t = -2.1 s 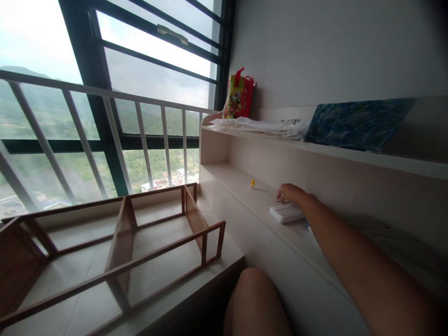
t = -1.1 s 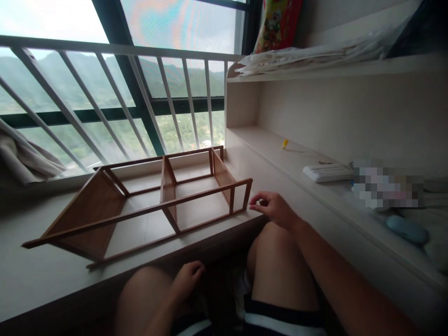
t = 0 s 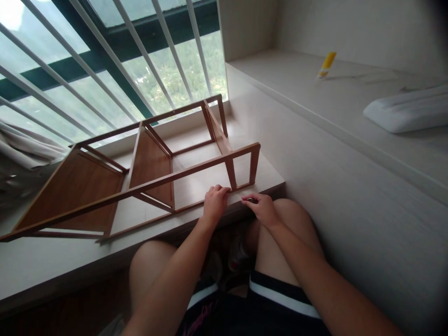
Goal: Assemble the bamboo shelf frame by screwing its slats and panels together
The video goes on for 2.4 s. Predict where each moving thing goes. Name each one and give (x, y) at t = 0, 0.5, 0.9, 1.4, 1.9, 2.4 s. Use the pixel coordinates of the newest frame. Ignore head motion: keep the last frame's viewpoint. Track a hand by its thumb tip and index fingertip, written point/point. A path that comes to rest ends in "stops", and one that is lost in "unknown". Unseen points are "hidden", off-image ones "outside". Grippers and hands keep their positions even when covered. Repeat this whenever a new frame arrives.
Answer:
small dark screw: (249, 200) (242, 204) (241, 205) (242, 205) (240, 204) (238, 201)
left hand: (227, 194)/(230, 191) (229, 202)/(229, 202) stops

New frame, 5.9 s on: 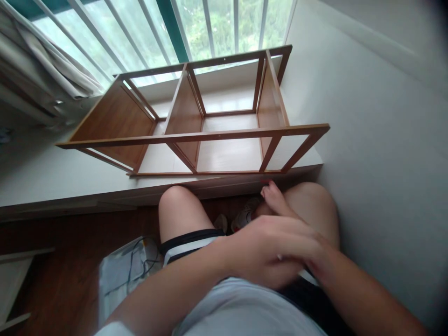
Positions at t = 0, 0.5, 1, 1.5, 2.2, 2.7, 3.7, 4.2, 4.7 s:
silver hex key: (279, 257) (261, 198) (259, 204) (259, 198) (266, 180) stops
left hand: (292, 257)/(303, 267) (260, 208)/(262, 209) (256, 204)/(258, 210) (254, 201)/(256, 198) (255, 203)/(257, 205) (254, 201)/(256, 204) (254, 208)/(257, 210) stops
right hand: (263, 188)/(264, 184) (258, 197)/(255, 194) (262, 204)/(258, 204) (263, 200)/(262, 201) (266, 183)/(265, 187) (264, 182)/(261, 186) (266, 179)/(265, 183) stops

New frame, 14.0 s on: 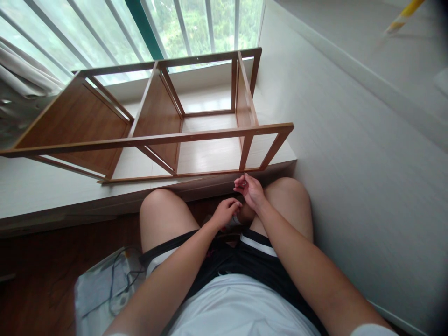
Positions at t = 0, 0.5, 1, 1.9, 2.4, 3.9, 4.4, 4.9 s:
left hand: (240, 204)/(242, 208) (244, 186)/(250, 193) (245, 183)/(246, 191) (249, 183)/(245, 187) (247, 183)/(247, 186) (218, 183)/(224, 183) (201, 191)/(203, 195) (205, 195)/(207, 199)
right hand: (246, 174)/(242, 180) (246, 174)/(242, 180) (246, 173)/(242, 180) (250, 181)/(251, 181) (251, 184)/(251, 185) (245, 183)/(241, 187) stops

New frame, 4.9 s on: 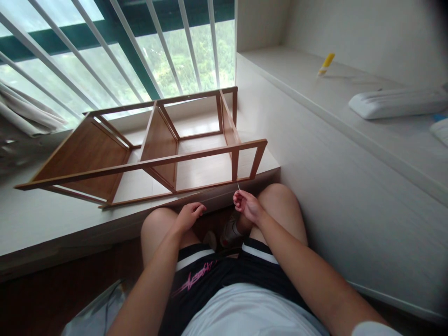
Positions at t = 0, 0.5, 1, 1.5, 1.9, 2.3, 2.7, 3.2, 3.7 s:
left hand: (205, 207)/(206, 212) (204, 206)/(206, 210) (204, 206)/(206, 211) (204, 205)/(206, 210) (204, 206)/(206, 210) (203, 204)/(205, 208) (195, 199)/(196, 190) (194, 198)/(196, 191) (194, 198)/(196, 194)

